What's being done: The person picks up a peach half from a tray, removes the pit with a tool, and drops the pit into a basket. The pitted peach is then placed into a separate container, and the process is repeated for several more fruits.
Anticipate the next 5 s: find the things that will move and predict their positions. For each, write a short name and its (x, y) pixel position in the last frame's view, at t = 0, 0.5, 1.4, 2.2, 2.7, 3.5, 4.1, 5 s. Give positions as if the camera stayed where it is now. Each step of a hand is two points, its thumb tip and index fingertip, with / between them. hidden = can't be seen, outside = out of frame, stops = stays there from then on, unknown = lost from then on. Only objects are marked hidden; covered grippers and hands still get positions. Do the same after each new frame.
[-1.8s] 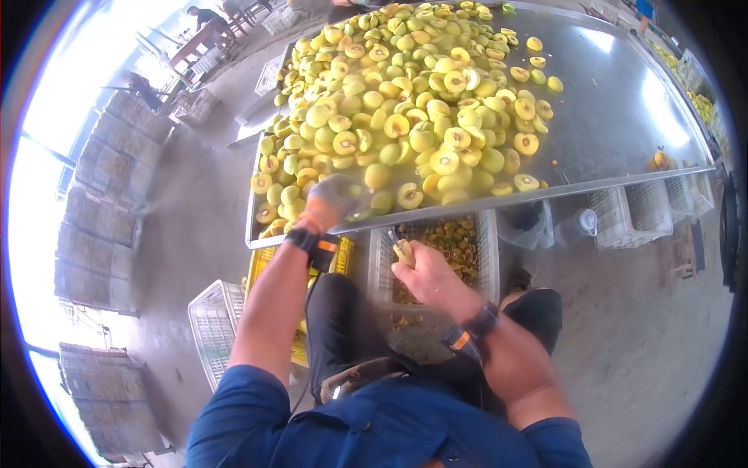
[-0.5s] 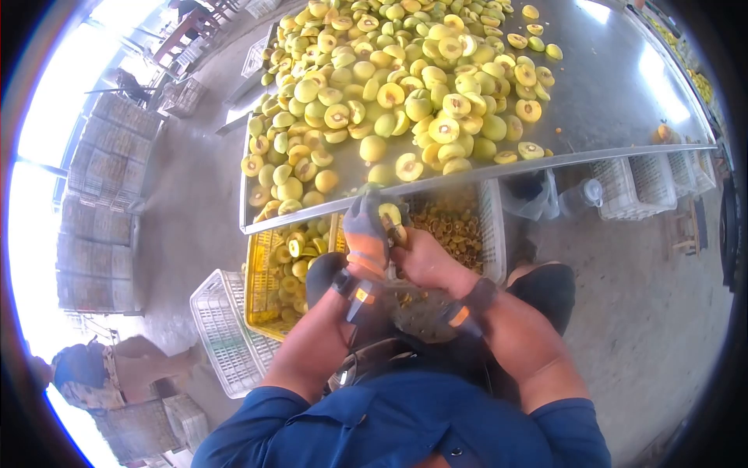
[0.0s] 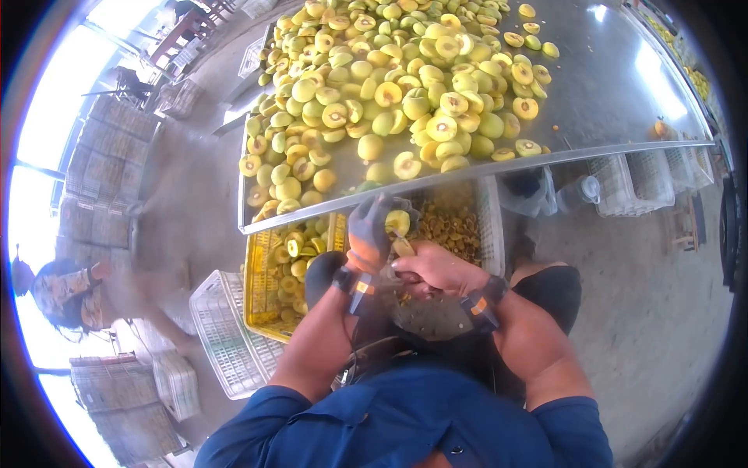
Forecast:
pitting tool with wooden handle: (402, 245) (425, 234) (419, 225) (421, 219) (420, 219) (409, 241) (416, 236) (431, 209)
yellow-green peach half: (397, 222) (292, 247) hidden hidden hidden hidden hidden hidden
yellow-green peach half: (379, 172) (379, 172) (361, 177) (407, 204) (408, 203) (402, 210) hidden hidden
yellow-green peach half: (407, 165) (407, 165) (407, 165) (407, 165) (407, 165) (407, 165) (407, 165) (414, 183)
left hand: (389, 210)/(392, 198) (280, 229)/(280, 222) (350, 186)/(358, 170) (400, 221)/(398, 187) (397, 226)/(398, 190) (407, 212)/(409, 197) (334, 188)/(325, 175) (408, 191)/(406, 182)
right hand: (397, 266)/(404, 269) (413, 251)/(422, 258) (409, 244)/(412, 249) (412, 236)/(409, 241) (412, 238)/(410, 235) (404, 260)/(412, 268) (406, 252)/(411, 261) (421, 221)/(418, 218)

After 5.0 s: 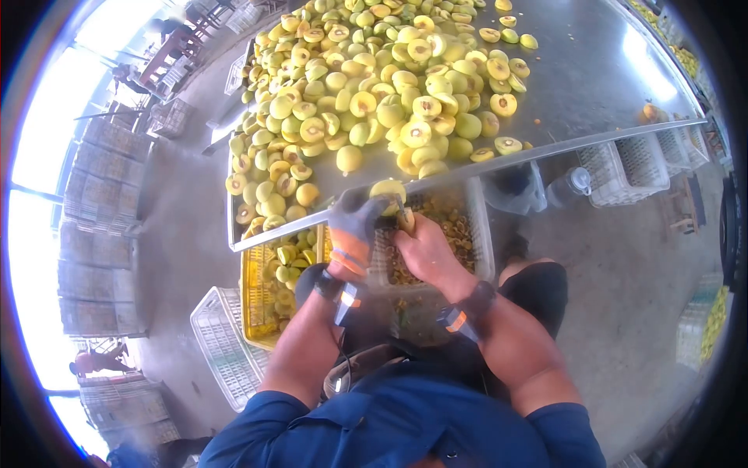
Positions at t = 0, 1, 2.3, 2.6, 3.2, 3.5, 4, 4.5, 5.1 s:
pitting tool with wooden handle: (406, 218) (394, 226) (392, 238) (393, 232) stops
yellow-green peach half: (387, 193) (381, 207) hidden hidden hidden hidden hidden hidden hidden
yellow-green peach half: (348, 158) (348, 158) (348, 158) (352, 150) (379, 216) (378, 222) (377, 214) (386, 217) (386, 215)
left hand: (382, 201)/(379, 192) (364, 188)/(368, 183) (294, 202)/(283, 195) (357, 159)/(341, 142) (375, 224)/(374, 196) (372, 227)/(373, 194) (376, 227)/(372, 202) (379, 215)/(379, 206) (372, 208)/(381, 200)
right hand: (396, 231)/(395, 227) (390, 242)/(394, 232) (384, 254)/(389, 264) (385, 249)/(385, 250) (397, 243)/(406, 236) (396, 251)/(405, 243) (402, 253)/(408, 243) (393, 252)/(391, 253) (394, 249)/(389, 246)

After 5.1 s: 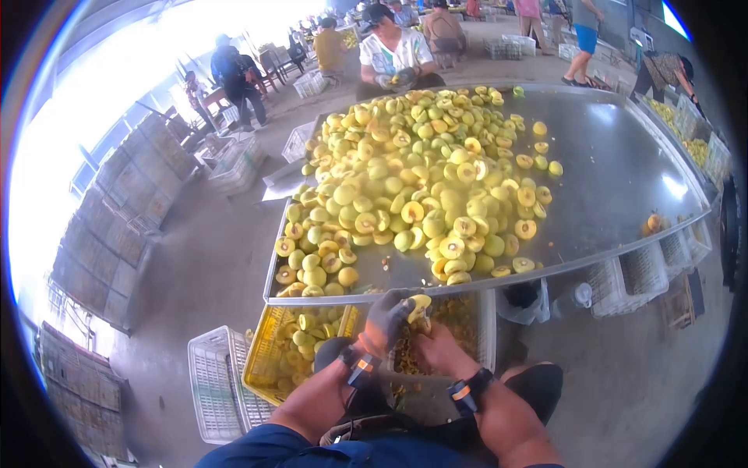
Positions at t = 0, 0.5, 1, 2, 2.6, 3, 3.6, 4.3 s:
pitting tool with wooden handle: (424, 324) (418, 329) (412, 344) (408, 340) (409, 342) (417, 331) (425, 315) (411, 332)
yellow-green peach half: (418, 308) (413, 312) (417, 325) hidden hidden hidden hidden hidden
yellow-green peach half: hidden hidden hidden hidden hidden (381, 262) (414, 300) (414, 314)
left hand: (409, 300)/(416, 296) (408, 304)/(411, 293) (415, 319)/(417, 302) (307, 275)/(294, 262) (360, 265)/(345, 257) (382, 262)/(378, 247) (415, 305)/(415, 288) (410, 308)/(415, 295)
right hand: (418, 336)/(414, 334) (412, 343)/(409, 339) (401, 357)/(407, 364) (399, 353)/(406, 359) (399, 355)/(405, 358) (407, 345)/(412, 339) (416, 325)/(419, 319) (403, 346)/(401, 350)

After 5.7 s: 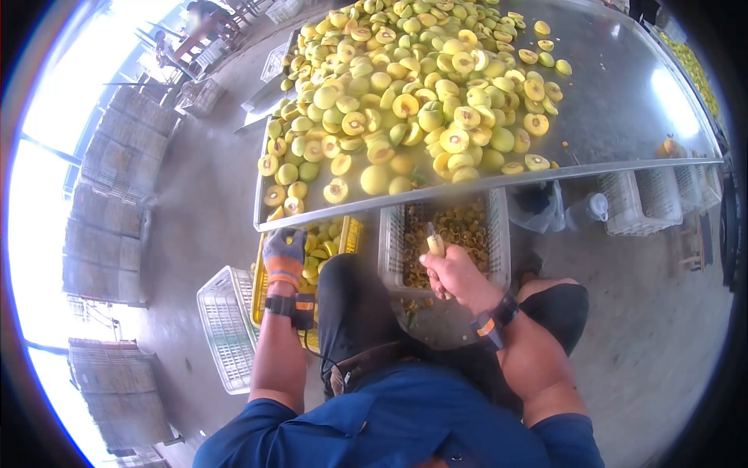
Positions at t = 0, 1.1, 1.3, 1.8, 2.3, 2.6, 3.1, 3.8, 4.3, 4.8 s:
pitting tool with wooden handle: (435, 242) (435, 230) (432, 235) (424, 244) (416, 260) (408, 261) (425, 252) (422, 251) (416, 260) (414, 266)
yellow-green peach half: (375, 179) (416, 213) (416, 216) (418, 223) (424, 236) (405, 233) (386, 232) (411, 234) (410, 237) (409, 241)
left hand: (303, 227)/(297, 222) (402, 215)/(414, 194) (408, 220)/(414, 196) (403, 217)/(404, 197) (418, 224)/(427, 213) (395, 222)/(397, 208) (375, 222)/(379, 206) (406, 231)/(402, 216) (405, 225)/(401, 215) (391, 221)/(405, 215)
right hand: (423, 257)/(429, 266) (422, 244)/(422, 254) (422, 251)/(420, 258) (416, 257)/(417, 254) (406, 276)/(416, 285) (400, 280)/(408, 287) (417, 265)/(424, 274) (419, 265)/(425, 260) (407, 272)/(413, 283) (410, 284)/(418, 285)

